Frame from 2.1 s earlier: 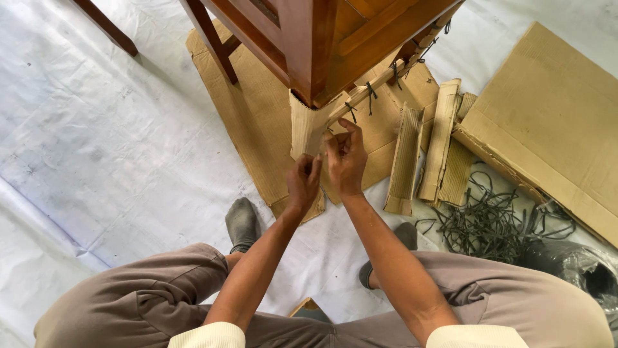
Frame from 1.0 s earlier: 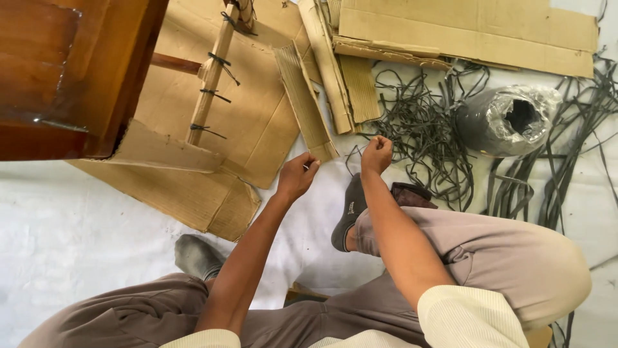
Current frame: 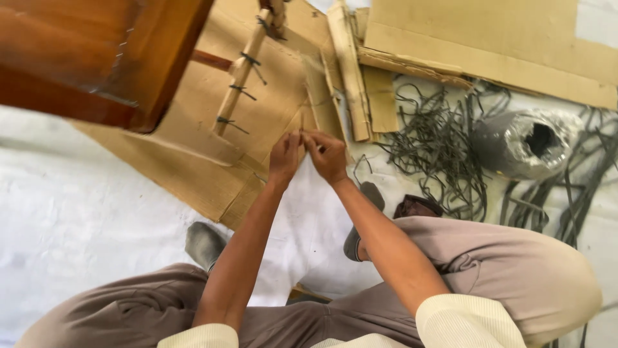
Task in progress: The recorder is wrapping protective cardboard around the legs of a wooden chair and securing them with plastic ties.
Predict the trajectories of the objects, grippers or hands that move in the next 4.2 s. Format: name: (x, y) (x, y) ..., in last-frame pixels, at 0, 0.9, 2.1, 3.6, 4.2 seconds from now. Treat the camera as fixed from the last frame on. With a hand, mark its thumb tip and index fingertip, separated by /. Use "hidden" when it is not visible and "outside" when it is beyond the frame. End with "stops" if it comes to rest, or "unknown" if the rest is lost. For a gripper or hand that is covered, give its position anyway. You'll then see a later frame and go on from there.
corrugated cardboard sleeve: (188, 138) (188, 138) (174, 137) (168, 137) (174, 132)
black plastic tie: hidden (234, 94) hidden (162, 184) (162, 172)
left hand: (297, 132)/(305, 135) (218, 151)/(178, 149) (202, 130)/(195, 119) (155, 148)/(160, 140) (175, 148)/(177, 142)
right hand: (306, 136)/(302, 133) (250, 101)/(245, 105) (176, 156)/(173, 116) (166, 146)/(174, 129) (167, 174)/(175, 172)

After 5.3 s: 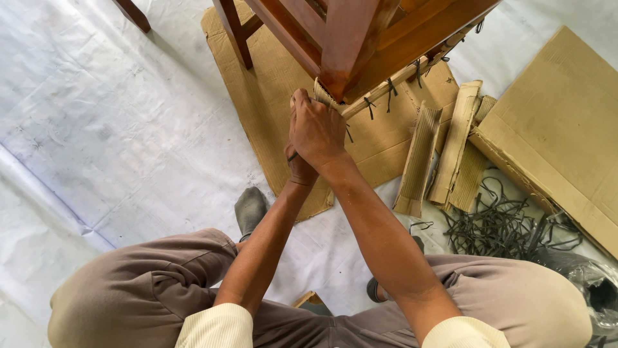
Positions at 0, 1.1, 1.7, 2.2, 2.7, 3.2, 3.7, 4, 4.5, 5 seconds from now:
corrugated cardboard sleeve: (325, 97) (333, 113) stops
left hand: (326, 136)/(316, 124) (311, 95)/(316, 95) (301, 94)/(310, 93) (299, 99)/(305, 98) (305, 113)/(309, 111) (329, 126)/(331, 128) (340, 128)/(340, 132) (343, 133)/(341, 128) (328, 138)/(326, 129) (328, 123)/(324, 127)
right hand: (291, 102)/(300, 104) (350, 101)/(340, 89) (352, 96)/(350, 90) (353, 89)/(356, 83) (349, 120)/(350, 123) (341, 136)/(343, 139) (358, 123)/(357, 119) (339, 121)/(344, 119) (340, 125)/(338, 118) (340, 125)/(339, 118)

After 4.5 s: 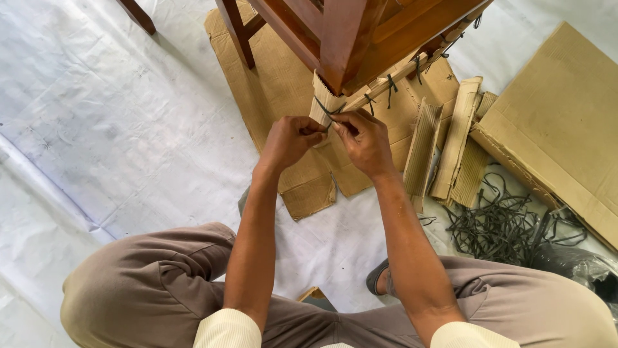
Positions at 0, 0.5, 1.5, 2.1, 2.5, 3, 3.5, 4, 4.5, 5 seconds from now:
left hand: (323, 136)/(321, 128) (323, 122)/(319, 126) (321, 128)/(320, 117) (320, 125)/(316, 124) (315, 116)/(314, 116) (317, 120)/(317, 118) (312, 111)/(313, 112) (313, 114)/(313, 113) (326, 125)/(322, 123) (315, 112)/(321, 111)
right hand: (334, 123)/(333, 116) (334, 123)/(333, 116) (331, 126)/(330, 121) (338, 125)/(342, 122) (345, 119)/(352, 118) (340, 126)/(339, 122) (345, 118)/(343, 114) (339, 126)/(337, 122) (331, 127)/(327, 118) (331, 125)/(330, 117)

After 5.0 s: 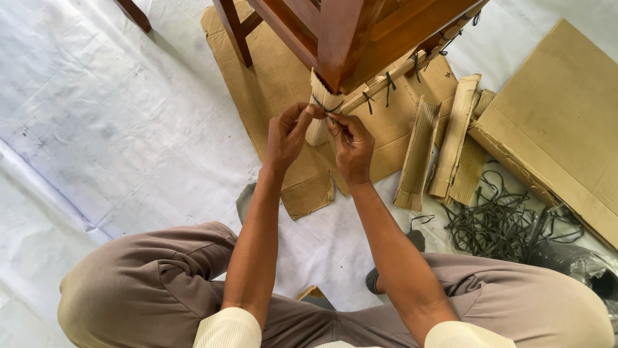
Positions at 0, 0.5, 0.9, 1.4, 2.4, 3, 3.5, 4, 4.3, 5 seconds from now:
black plastic tie: (325, 110) (328, 113) (329, 112) (328, 111) (327, 111) (323, 113) (325, 115) (322, 114) (320, 112) (299, 112)
left hand: (314, 110)/(320, 108) (323, 115)/(322, 111) (321, 117)/(321, 114) (324, 119)/(321, 116) (320, 119)/(321, 110) (318, 114)/(315, 110) (326, 122)/(326, 125) (324, 119)/(320, 125) (319, 119)/(316, 127) (366, 187)/(360, 189)
right hand: (330, 123)/(329, 115) (332, 123)/(332, 121) (334, 121)/(333, 118) (331, 124)/(332, 116) (330, 122)/(329, 117) (329, 130)/(331, 131) (328, 135)/(329, 134) (326, 140)/(326, 139) (322, 148)/(323, 147) (395, 168)/(392, 173)

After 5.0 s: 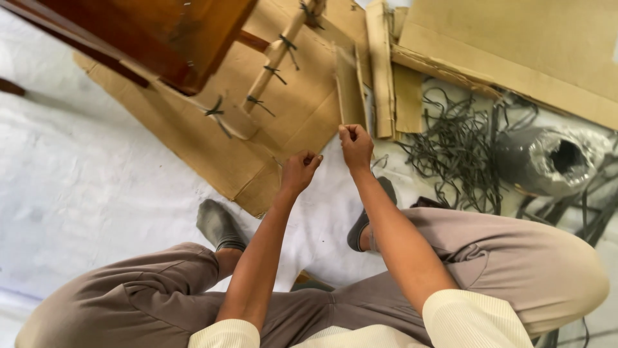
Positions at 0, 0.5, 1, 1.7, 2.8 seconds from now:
black plastic tie: (380, 160) (380, 160) (388, 150) (353, 160) (221, 151)
left hand: (320, 156)/(316, 160) (345, 165)/(339, 168) (351, 161)/(345, 163) (344, 146)/(341, 122) (162, 141)/(170, 135)
right hand: (341, 126)/(341, 132) (407, 141)/(407, 142) (381, 151)/(381, 162) (345, 123)/(340, 118) (272, 139)/(277, 153)

